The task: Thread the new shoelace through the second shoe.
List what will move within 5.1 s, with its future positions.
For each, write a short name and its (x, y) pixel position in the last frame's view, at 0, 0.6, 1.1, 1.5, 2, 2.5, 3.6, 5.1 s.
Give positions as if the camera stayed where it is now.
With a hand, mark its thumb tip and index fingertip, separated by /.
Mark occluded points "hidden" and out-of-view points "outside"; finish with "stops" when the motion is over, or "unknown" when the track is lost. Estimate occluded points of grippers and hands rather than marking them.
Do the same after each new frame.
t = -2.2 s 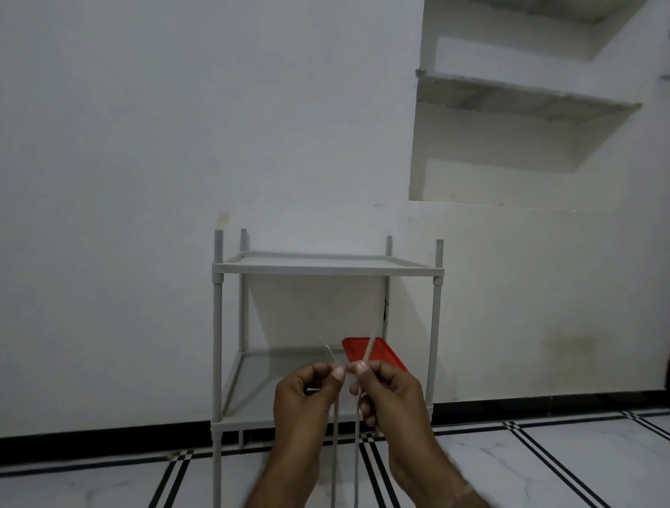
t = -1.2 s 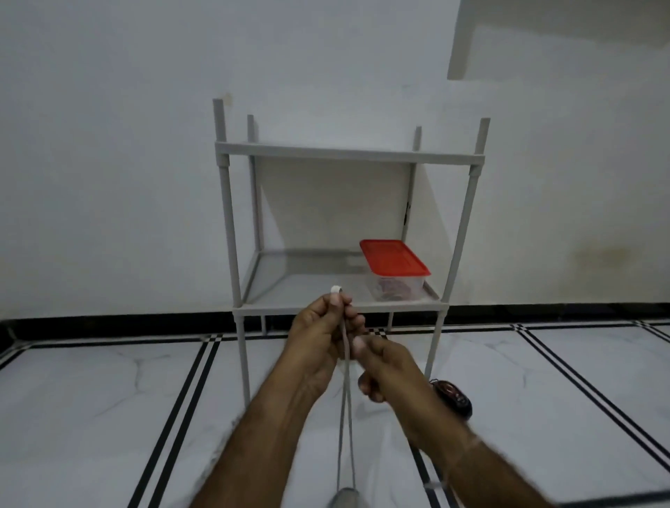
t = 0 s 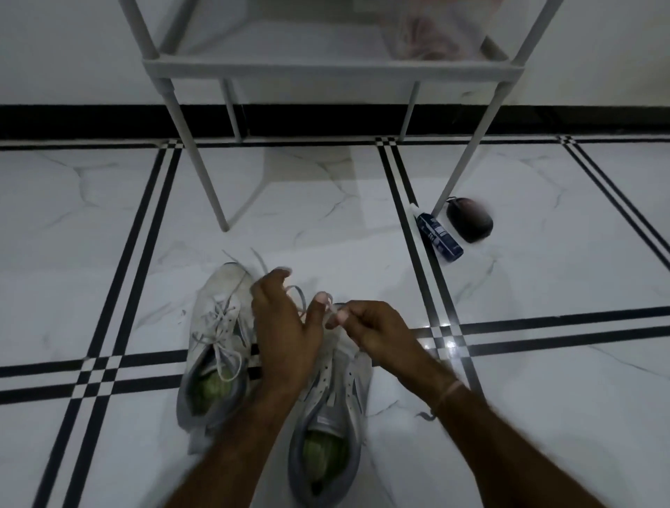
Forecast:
white shoelace: (319, 304) (346, 303) (357, 300) (334, 333) (333, 352) (340, 355) (332, 362) (327, 373)
white and grey sneaker: (331, 406) (331, 406) (331, 406) (331, 406) (331, 406) (331, 413) (341, 421) (345, 421)
left hand: (321, 290)/(298, 272) (356, 295)/(350, 307) (334, 291)/(330, 306) (331, 326)/(327, 333) (328, 347)/(328, 355) (343, 382)/(325, 365) (320, 366)/(325, 374) (303, 365)/(319, 364)
right hand: (341, 310)/(330, 323) (348, 309)/(339, 312) (384, 301)/(380, 317) (338, 334)/(333, 334) (336, 355)/(333, 345) (348, 357)/(348, 360) (333, 373)/(334, 372) (369, 391)/(380, 395)

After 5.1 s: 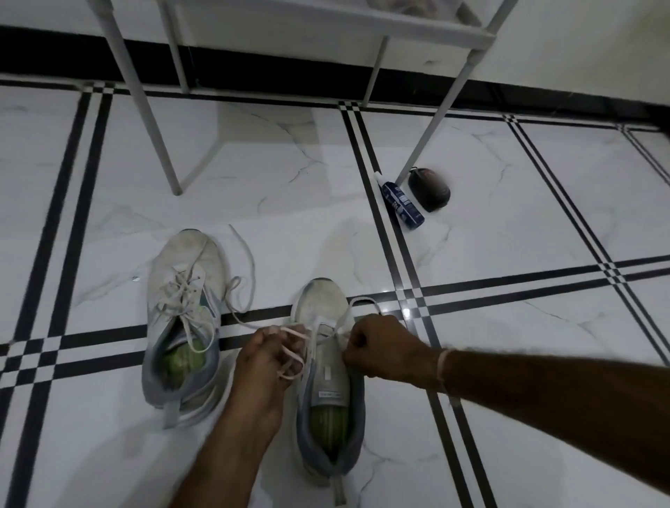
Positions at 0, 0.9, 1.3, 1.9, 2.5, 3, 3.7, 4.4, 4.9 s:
white shoelace: (304, 337) (283, 331) (301, 330) (303, 340) (300, 334) (303, 335) (308, 332) (305, 328) (314, 328)
left hand: (279, 331)/(295, 329) (229, 308)/(225, 312) (273, 310)/(280, 323) (267, 310)/(278, 323) (253, 330)/(263, 341) (286, 344)/(285, 340) (301, 320)/(295, 334) (258, 292)/(271, 305) (291, 289)/(289, 302)
right hand: (345, 351)/(355, 354) (346, 341)/(349, 348) (345, 339)/(350, 349) (345, 342)/(349, 355) (345, 341)/(350, 356) (344, 341)/(349, 357) (331, 340)/(334, 333) (380, 272)/(373, 272) (356, 298)/(348, 297)

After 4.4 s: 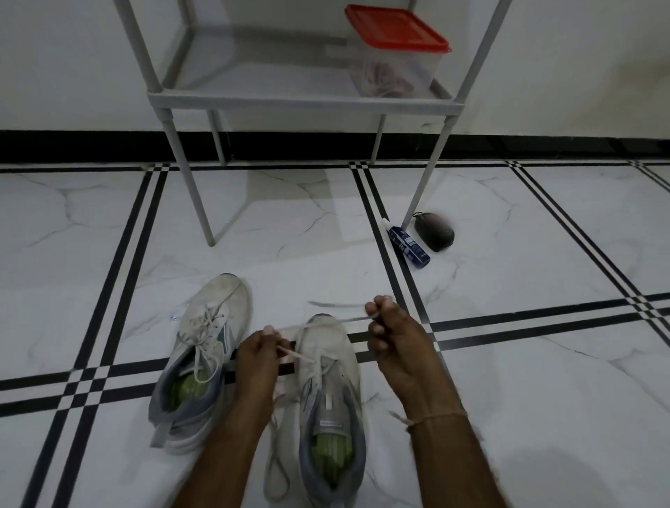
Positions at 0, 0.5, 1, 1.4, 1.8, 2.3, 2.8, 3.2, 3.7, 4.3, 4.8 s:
white shoelace: (312, 356) (320, 356) (319, 354) (322, 361) (325, 353) (329, 363) (323, 373) (329, 370) (336, 367) (340, 364) (332, 365)
left hand: (272, 324)/(283, 336) (299, 320)/(298, 333) (287, 328)/(282, 348) (318, 337)/(316, 352) (338, 351)/(335, 338) (330, 356)/(330, 358) (335, 372)/(326, 370) (340, 370)/(333, 371) (335, 375)/(332, 375) (342, 372)/(335, 376) (330, 385)/(309, 353)
right hand: (377, 303)/(371, 303) (358, 328)/(351, 327) (352, 337)/(348, 333) (339, 341)/(335, 343) (338, 350)/(333, 348) (337, 364)/(345, 358) (354, 382)/(346, 376) (350, 377)/(346, 377) (374, 359)/(364, 364) (382, 343)/(375, 352) (405, 337)/(403, 343)

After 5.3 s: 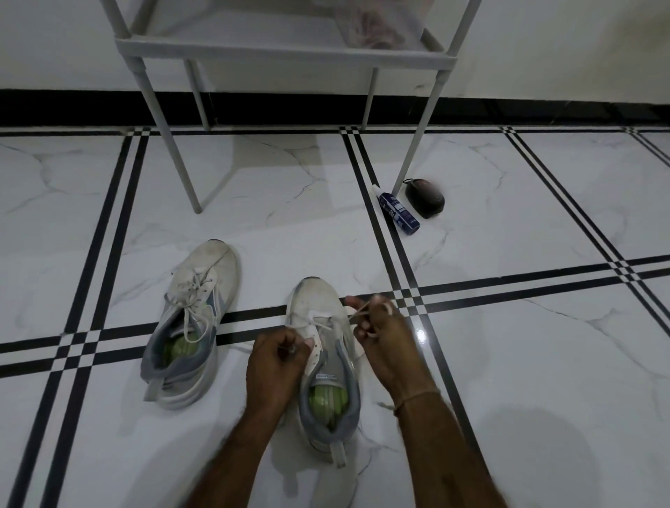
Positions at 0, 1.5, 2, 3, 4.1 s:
white shoelace: (328, 323) (322, 322) (323, 319) (315, 330) (299, 336)
left hand: (310, 342)/(302, 349) (299, 318)/(294, 334) (320, 344)/(312, 340) (305, 337)/(313, 333) (268, 300)/(273, 307)
right hand: (368, 300)/(363, 308) (378, 303)/(360, 295) (346, 310)/(333, 305) (316, 337)/(322, 335) (332, 340)/(344, 346)

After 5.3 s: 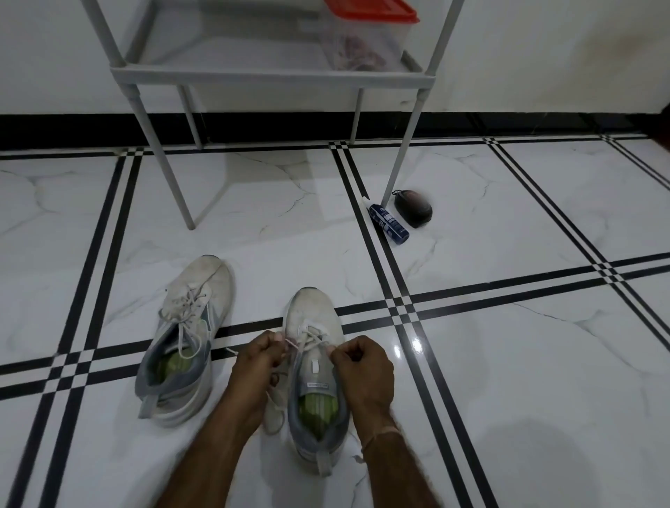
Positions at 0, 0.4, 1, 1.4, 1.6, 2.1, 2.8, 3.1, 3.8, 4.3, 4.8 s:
white shoelace: (298, 345) (298, 346) (288, 363) (311, 311) (305, 330) (314, 322) (304, 339) (310, 337) (316, 346) stops
left hand: (282, 341)/(291, 352) (271, 356)/(278, 375) (270, 360)/(269, 364) (303, 310)/(309, 318) (263, 306)/(261, 304) (323, 316)/(329, 316) (288, 310)/(282, 328) (311, 324)/(310, 329) (313, 349)/(314, 348) (318, 355)/(313, 357) (323, 354)/(321, 355)
right hand: (331, 345)/(340, 355) (336, 347)/(342, 353) (300, 346)/(300, 348) (334, 273)/(329, 280) (338, 292)/(331, 294) (316, 313)/(306, 311) (327, 322)/(325, 323) (322, 321)/(319, 322) (335, 355)/(331, 354) (342, 357)/(330, 358) (331, 358)/(327, 359)

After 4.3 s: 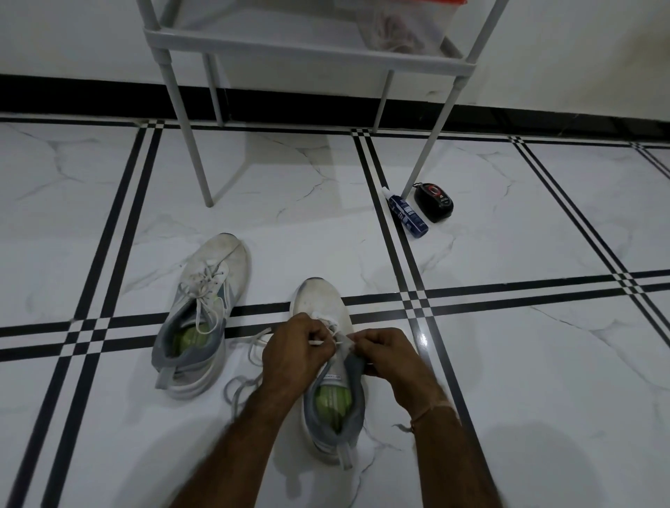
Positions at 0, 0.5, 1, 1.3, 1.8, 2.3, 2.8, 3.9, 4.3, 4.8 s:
left hand: (333, 342)/(328, 343) (338, 341)/(336, 342) (334, 343)/(331, 343) (332, 346)/(327, 338) (325, 358)/(301, 319) (333, 350)/(309, 320) (332, 356)/(307, 343) (322, 338)/(308, 331) (310, 336)/(312, 348) (307, 336)/(314, 344)
right hand: (357, 346)/(345, 345) (346, 346)/(342, 346) (339, 343)/(344, 344) (399, 284)/(395, 294) (360, 305)/(363, 318) (370, 305)/(372, 320) (409, 290)/(401, 297) (353, 298)/(356, 305) (345, 309)/(342, 314) (322, 337)/(323, 337)

